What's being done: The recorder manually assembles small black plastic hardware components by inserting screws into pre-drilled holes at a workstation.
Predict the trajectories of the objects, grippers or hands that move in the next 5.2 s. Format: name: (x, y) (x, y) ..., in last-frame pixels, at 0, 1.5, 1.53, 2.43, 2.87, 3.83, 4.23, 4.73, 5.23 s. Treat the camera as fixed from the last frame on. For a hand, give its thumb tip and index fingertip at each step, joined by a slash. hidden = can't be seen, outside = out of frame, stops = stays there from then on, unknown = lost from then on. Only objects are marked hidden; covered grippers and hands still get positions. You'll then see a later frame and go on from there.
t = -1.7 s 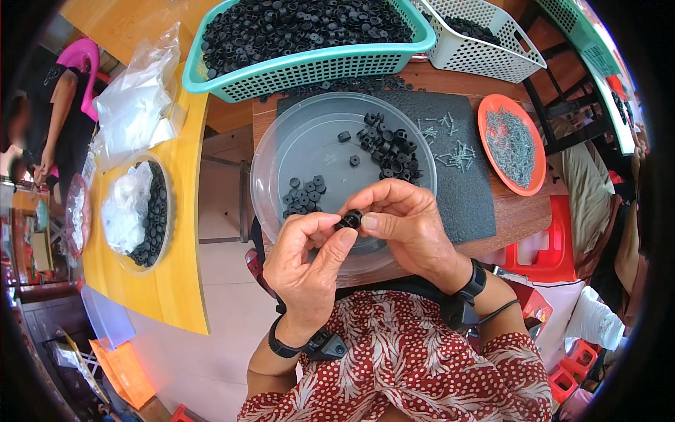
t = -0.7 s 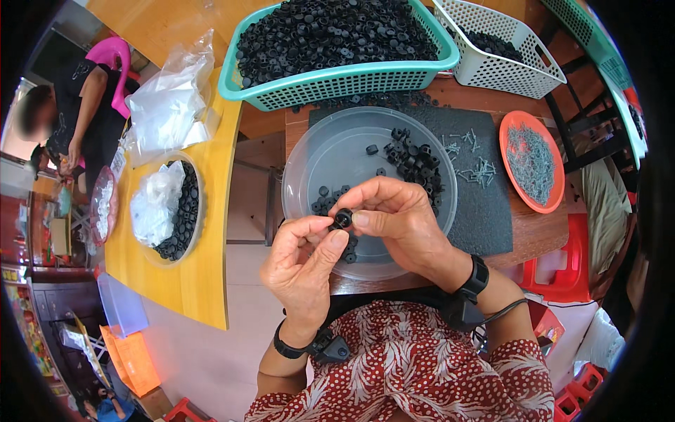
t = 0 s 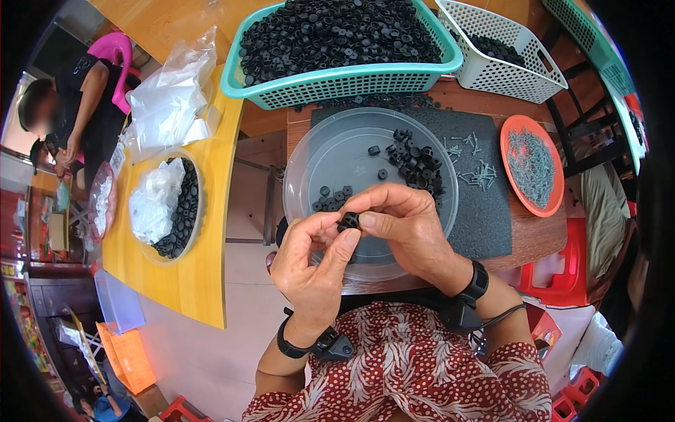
black plastic caster assembly: (349, 220) (353, 222) (354, 222) (357, 227) (359, 226) (368, 228) (371, 228) (470, 127) hidden
left hand: (354, 231)/(334, 218) (362, 235)/(343, 215) (362, 234)/(343, 215) (364, 241)/(349, 214) (366, 238)/(357, 215) (374, 235)/(355, 231) (375, 235)/(358, 224) (359, 228)/(354, 214) (372, 195)/(366, 179)
right hand: (363, 221)/(354, 206) (367, 221)/(359, 206) (367, 221)/(360, 205) (369, 226)/(362, 213) (372, 226)/(364, 217) (381, 233)/(374, 221) (370, 240)/(375, 217) (464, 142)/(472, 128) (510, 51)/(515, 38)

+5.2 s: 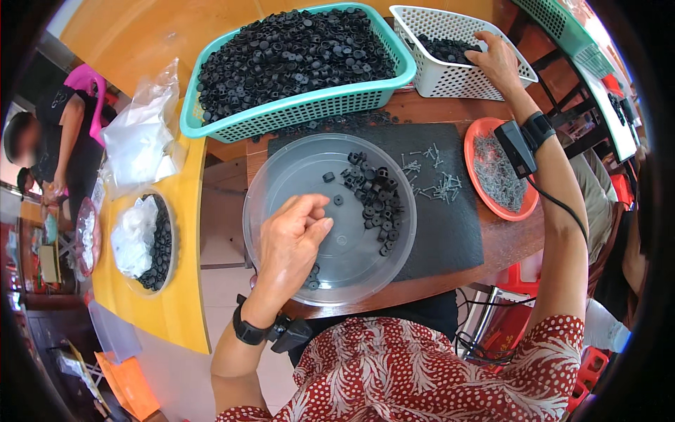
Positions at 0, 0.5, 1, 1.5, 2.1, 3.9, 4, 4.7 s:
small black plastic wheel: (337, 199) (332, 207) (336, 240) (338, 254) (327, 253) (332, 262) stops
small metal screw: hidden hidden hidden hidden hidden (361, 242) (356, 246) (342, 259)
left hand: (328, 221)/(322, 206) (331, 215)/(327, 203) (335, 248)/(332, 234) (337, 256)/(334, 245) (327, 254)/(322, 244) (326, 265)/(328, 250) stops
right hand: (471, 51)/(476, 36) (413, 140)/(412, 128) (347, 237)/(347, 229) (349, 252)/(348, 243) (438, 208)/(441, 200) (386, 243)/(382, 231) (375, 248)/(371, 237) (352, 263)/(354, 255)

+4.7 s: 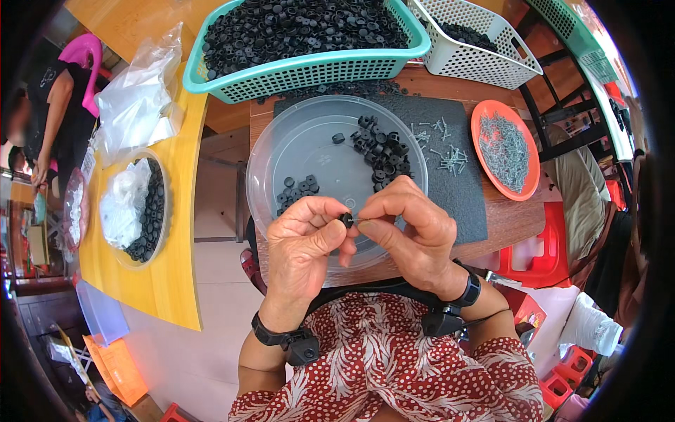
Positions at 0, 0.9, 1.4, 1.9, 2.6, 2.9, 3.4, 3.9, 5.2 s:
small black plastic wheel: (346, 219) (329, 210) (302, 196) (317, 202) (322, 211) (328, 214) (331, 216) (331, 218) (340, 219)
black plastic caster housing: (337, 138) (337, 138) (328, 174) (329, 200) (344, 203) (346, 205) (343, 208) (340, 212) (348, 216)
small metal screw: (355, 219) (339, 208) (310, 192) (319, 199) (332, 208) (337, 212) hidden hidden hidden
left hand: (339, 224)/(340, 211) (329, 213)/(324, 205) (302, 201)/(298, 190) (313, 205)/(309, 194) (319, 215)/(313, 203) (331, 221)/(318, 208) (336, 226)/(323, 212) (337, 227)/(322, 213) (353, 230)/(337, 202)
right hand: (365, 225)/(370, 214) (356, 149)/(355, 136) (346, 177)/(339, 168) (343, 207)/(337, 191) (353, 214)/(344, 192) (358, 213)/(344, 192) unknown

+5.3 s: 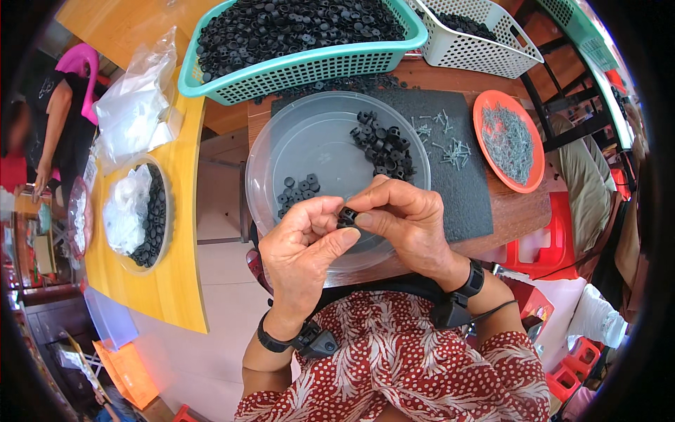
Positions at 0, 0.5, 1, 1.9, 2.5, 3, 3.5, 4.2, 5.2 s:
left hand: (356, 230)/(339, 201) (354, 233)/(341, 205) (355, 226)/(342, 210) (369, 239)/(336, 229) (364, 236)/(338, 223) (343, 236)/(328, 212) (343, 224)/(333, 206) (387, 210)/(405, 182) (360, 195)/(367, 176)
right hand: (359, 220)/(355, 206) (357, 219)/(353, 207) (356, 218)/(352, 208) (362, 225)/(362, 220) (362, 231)/(355, 216) (429, 112)/(423, 113) (472, 15)/(477, 12) (480, 99)/(477, 93) (478, 174)/(476, 165)

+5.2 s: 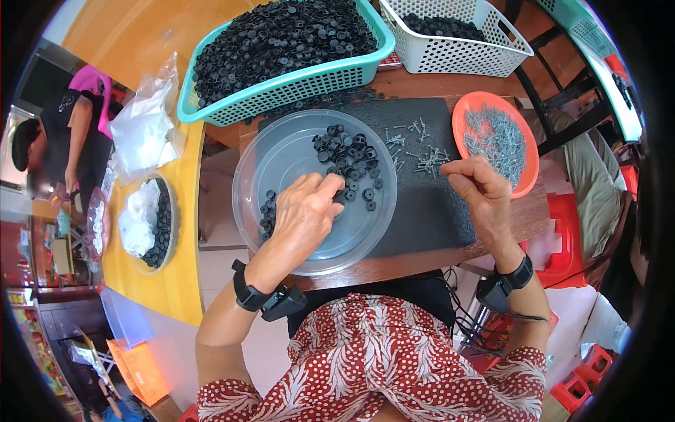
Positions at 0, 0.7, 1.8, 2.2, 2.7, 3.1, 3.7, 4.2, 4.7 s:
small black plastic wheel: hidden hidden (328, 202) (325, 211) (321, 220) (324, 220) (331, 219) (332, 221) (305, 209)
small metal screw: hidden hidden hidden hidden hidden hidden (347, 209) (335, 215) (314, 207)
left hand: (334, 206)/(338, 188) (317, 201)/(321, 181) (325, 209)/(325, 196) (328, 217)/(321, 210) (322, 221)/(317, 212) (318, 221)/(325, 210) (322, 219)/(329, 208) (332, 225)/(330, 213) (302, 210)/(305, 200)
right hand: (453, 180)/(450, 171) (386, 200)/(384, 190) (432, 178)/(428, 173) (424, 184)/(427, 181) (427, 179)/(424, 175) (431, 182)/(423, 175) (352, 221)/(356, 201) (343, 218)/(345, 209) (349, 198)/(350, 189)

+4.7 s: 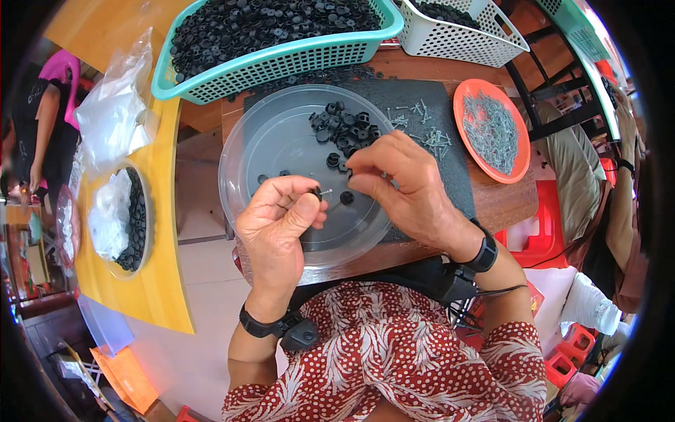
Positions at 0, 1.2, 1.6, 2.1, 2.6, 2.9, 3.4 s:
small black plastic wheel: (315, 194) (302, 201) (304, 206) (310, 205) (316, 207) (316, 206) (323, 206)
small metal screw: (326, 192) (310, 200) (315, 202) (320, 204) hidden hidden hidden
black plastic caster housing: hidden (317, 202) (325, 201) stops
left hand: (313, 195)/(313, 184) (297, 204)/(292, 192) (299, 212)/(295, 197) (311, 211)/(301, 197) (320, 217)/(307, 202) (323, 212)/(308, 201) (330, 213)/(315, 198)
right hand: (362, 182)/(364, 172) (328, 219)/(328, 195) (330, 218)/(330, 190) (345, 210)/(330, 184) (342, 210)/(325, 188) (340, 209)/(325, 188) (340, 209)/(334, 183)

